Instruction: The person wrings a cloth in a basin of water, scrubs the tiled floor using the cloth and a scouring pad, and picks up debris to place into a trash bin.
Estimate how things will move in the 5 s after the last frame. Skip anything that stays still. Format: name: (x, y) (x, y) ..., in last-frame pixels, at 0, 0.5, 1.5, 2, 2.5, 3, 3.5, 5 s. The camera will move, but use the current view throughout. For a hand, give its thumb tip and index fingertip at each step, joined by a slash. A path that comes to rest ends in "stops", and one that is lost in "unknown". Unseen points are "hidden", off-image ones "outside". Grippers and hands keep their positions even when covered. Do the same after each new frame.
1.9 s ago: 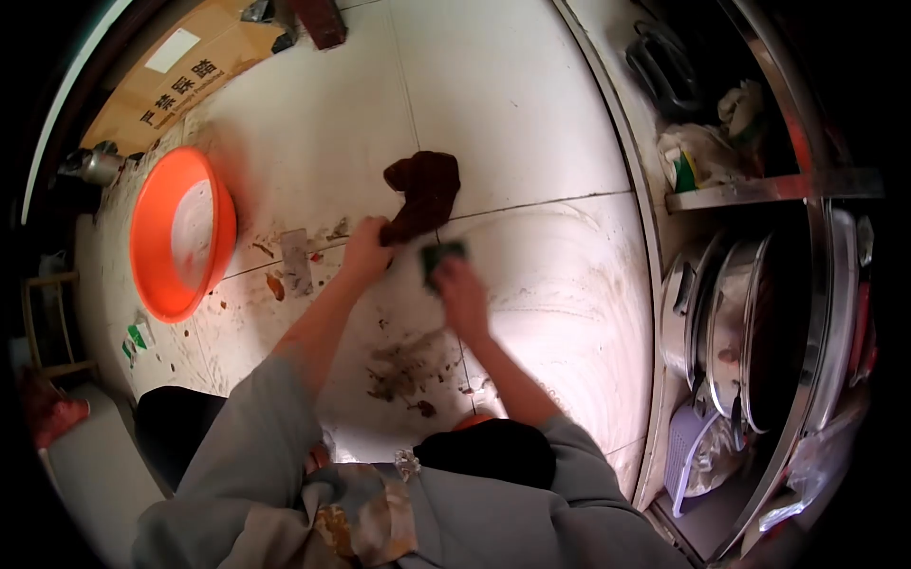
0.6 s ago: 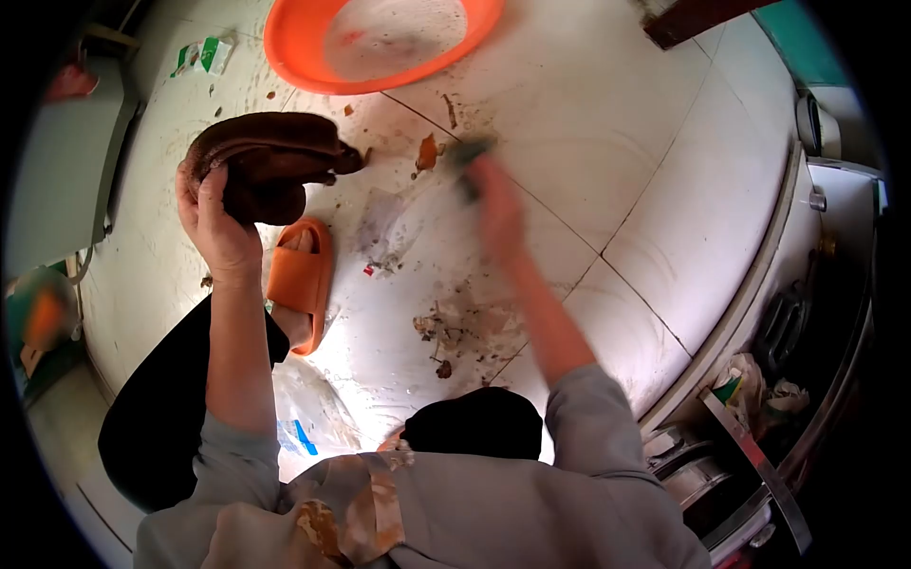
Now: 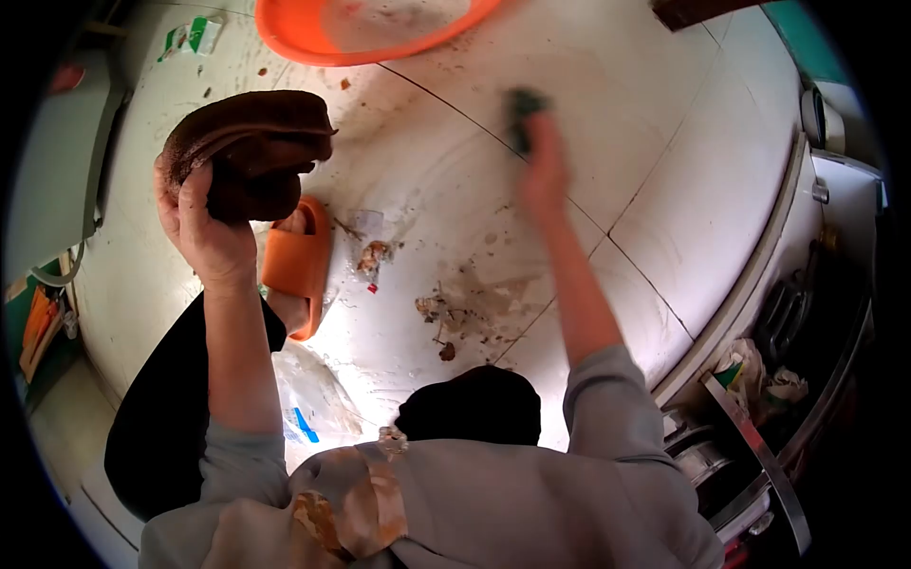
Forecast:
brown cloth: (249, 149) (396, 141) (614, 217) (677, 305) (682, 355) (663, 352) (710, 239) (569, 321)
green scouring pad: (524, 117) (568, 204) (558, 293) (518, 303) (453, 331) (452, 342) stops
left hand: (196, 167)/(188, 136) (322, 143)/(326, 93) (605, 202)/(616, 158) (696, 299)/(715, 265) (697, 354)/(725, 310) (673, 335)/(685, 319) (696, 163)/(698, 155) (542, 308)/(548, 307)
right hand: (536, 144)/(531, 116) (570, 236)/(578, 210) (565, 328)/(577, 311) (532, 337)/(533, 318) (459, 367)/(477, 335) (662, 387)/(675, 373) (732, 302)/(738, 293) (569, 349)/(567, 344)

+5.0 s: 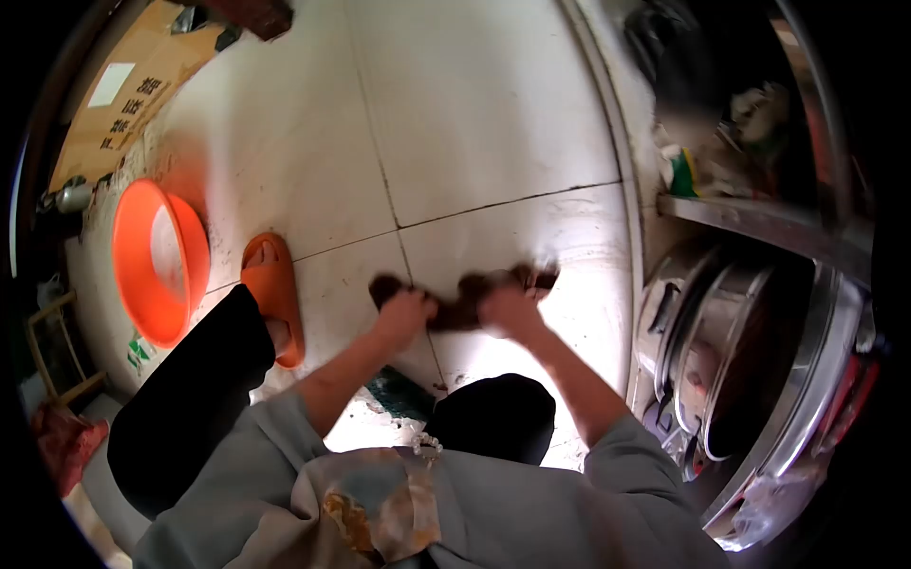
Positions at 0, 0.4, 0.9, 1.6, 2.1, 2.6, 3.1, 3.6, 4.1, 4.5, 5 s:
brown cloth: (463, 303) (522, 142) (504, 107) (574, 350) (580, 288) (464, 375) (421, 178) (396, 297) (311, 225) (278, 131) (276, 188)
left hand: (422, 322)/(427, 315) (477, 183)/(483, 169) (473, 163)/(484, 135) (531, 376)/(553, 365) (543, 276)/(556, 273) (410, 375)/(415, 357) (377, 186)/(390, 168) (371, 326)/(372, 312) (281, 246)/(281, 229) (256, 181)/(246, 149) (273, 213)/(266, 202)
right hand: (493, 319)/(487, 317) (565, 154)/(559, 148) (528, 105)/(541, 81) (590, 369)/(616, 357) (594, 311)/(613, 294) (444, 389)/(436, 372) (431, 205)/(428, 172) (427, 310)/(403, 298) (357, 224)/(333, 218) (325, 146)/(315, 122) (291, 195)/(290, 186)

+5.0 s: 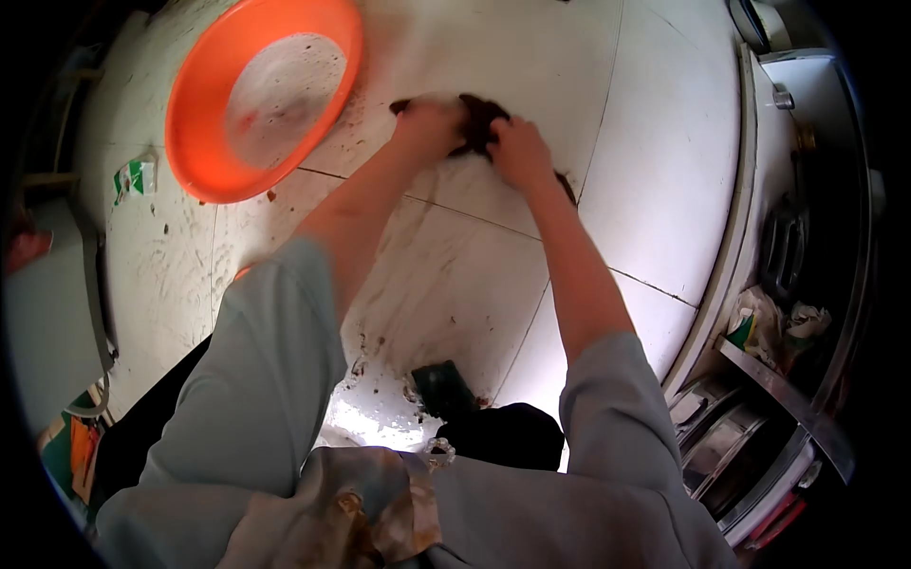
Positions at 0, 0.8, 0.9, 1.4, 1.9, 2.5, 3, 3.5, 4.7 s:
brown cloth: (480, 124) (406, 146) (407, 149) (390, 330) (412, 350) (410, 375) (419, 414) (472, 348) (560, 442)
left hand: (456, 144)/(453, 127) (367, 162)/(372, 141) (368, 159)/(376, 139) (366, 338)/(361, 334) (369, 355)/(379, 353) (382, 366)/(387, 360) (404, 382)/(408, 372) (431, 352)/(445, 339) (520, 452)/(532, 443)
right hand: (493, 144)/(496, 135) (428, 154)/(417, 131) (427, 150)/(418, 133) (429, 338)/(419, 335) (461, 357)/(450, 356) (429, 408)/(426, 401) (431, 463)/(428, 451) (508, 357)/(501, 347) (552, 449)/(560, 440)

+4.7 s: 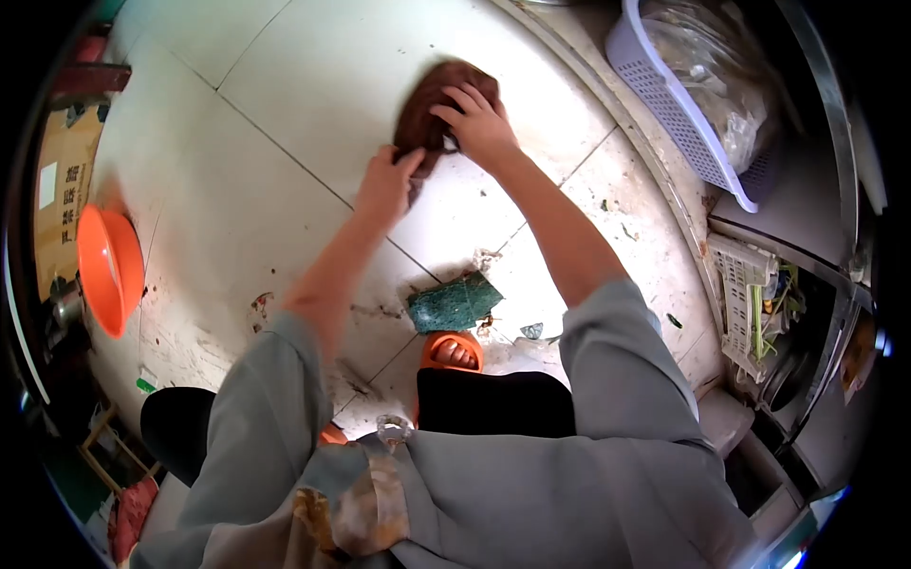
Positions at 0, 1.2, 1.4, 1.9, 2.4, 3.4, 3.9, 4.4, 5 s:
brown cloth: (434, 111) (548, 135) (595, 199) (592, 270) (495, 179) (444, 191) stops
green scouring pad: (454, 303) (454, 303) (454, 303) (454, 303) (500, 283) (630, 203) (613, 175) (574, 148) (654, 224)
left hand: (419, 172)/(415, 152) (503, 197)/(512, 158) (510, 217)/(527, 181) (503, 270)/(524, 211) (465, 213)/(503, 170) (425, 204)/(439, 175) stops
right hand: (454, 127)/(435, 111) (557, 118)/(569, 96) (619, 204)/(636, 183) (600, 280)/(620, 258) (516, 297)/(522, 270) (628, 197)/(640, 180) (606, 171)/(622, 154) (574, 159)/(578, 130) (655, 231)/(662, 214)

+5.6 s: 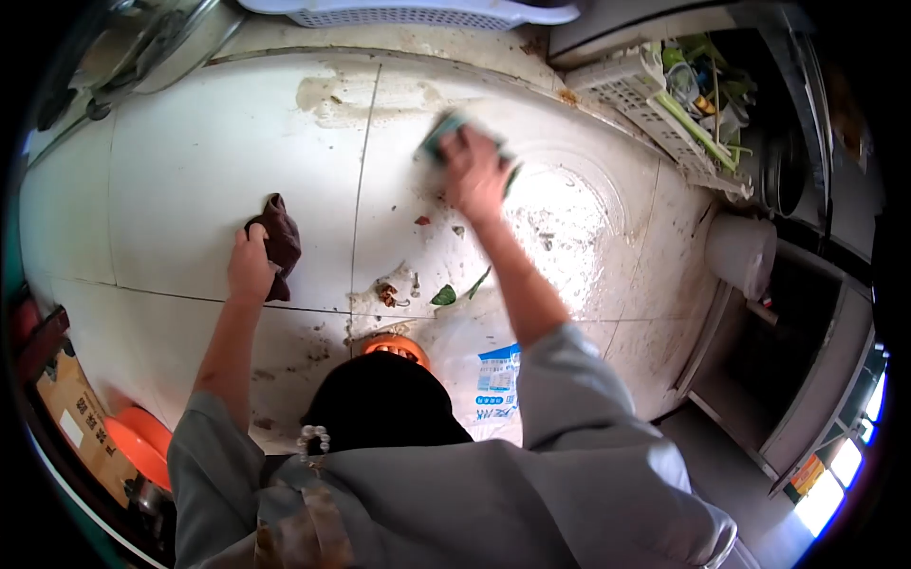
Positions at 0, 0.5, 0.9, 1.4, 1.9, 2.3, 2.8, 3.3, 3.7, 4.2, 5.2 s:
brown cloth: (278, 243) (278, 240) (276, 239) (277, 239) (269, 320) (210, 403) (209, 466) (214, 471) (210, 475) (208, 464) (241, 468)
green scouring pad: (467, 152) (348, 128) (336, 89) (367, 181) (323, 311) (282, 347) (275, 395) (265, 412) (207, 424) (153, 300) (192, 440)
left hand: (272, 260)/(264, 235) (269, 259)/(262, 239) (268, 255)/(260, 241) (262, 250)/(260, 239) (261, 336)/(255, 321) (200, 415)/(198, 399) (209, 480)/(199, 469) (220, 481)/(207, 474) (214, 480)/(203, 477) (212, 471)/(201, 467) (237, 470)/(227, 457)
right hand: (450, 159)/(450, 136) (360, 149)/(340, 121) (340, 105)/(332, 81) (376, 195)/(353, 178) (341, 327)/(304, 325) (297, 355)/(274, 360) (287, 405)/(281, 412) (277, 418)/(280, 425) (219, 430)/(215, 434) (182, 279)/(159, 276) (196, 427)/(187, 428)

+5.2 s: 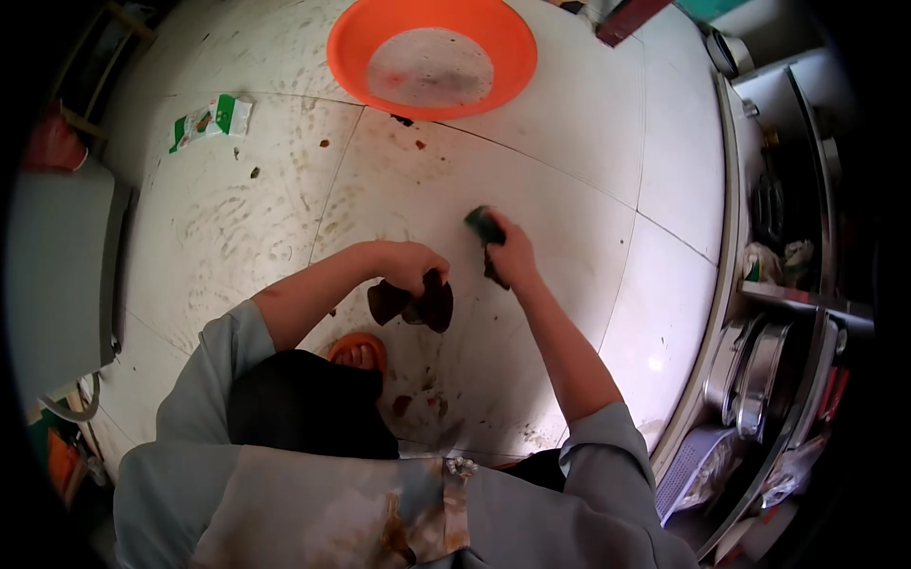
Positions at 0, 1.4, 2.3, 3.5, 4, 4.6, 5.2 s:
brown cloth: (416, 303) (458, 316) (472, 95) (450, 131) (447, 130) (465, 127) (469, 125)
green scouring pad: (490, 242) (241, 228) stops
orange plastic basin: (431, 54) (446, 129) stops
left hand: (415, 295)/(436, 282) (464, 312)/(495, 293) (464, 67)/(482, 63) (446, 110)/(442, 78) (460, 101)/(502, 75) (479, 70)/(483, 68) (480, 73)/(483, 72)
right hand: (489, 247)/(484, 216) (445, 254)/(448, 180) (545, 130)/(554, 78) (479, 98)/(456, 94) (424, 138)/(414, 124) (447, 130)/(460, 129) (454, 128)/(473, 123)

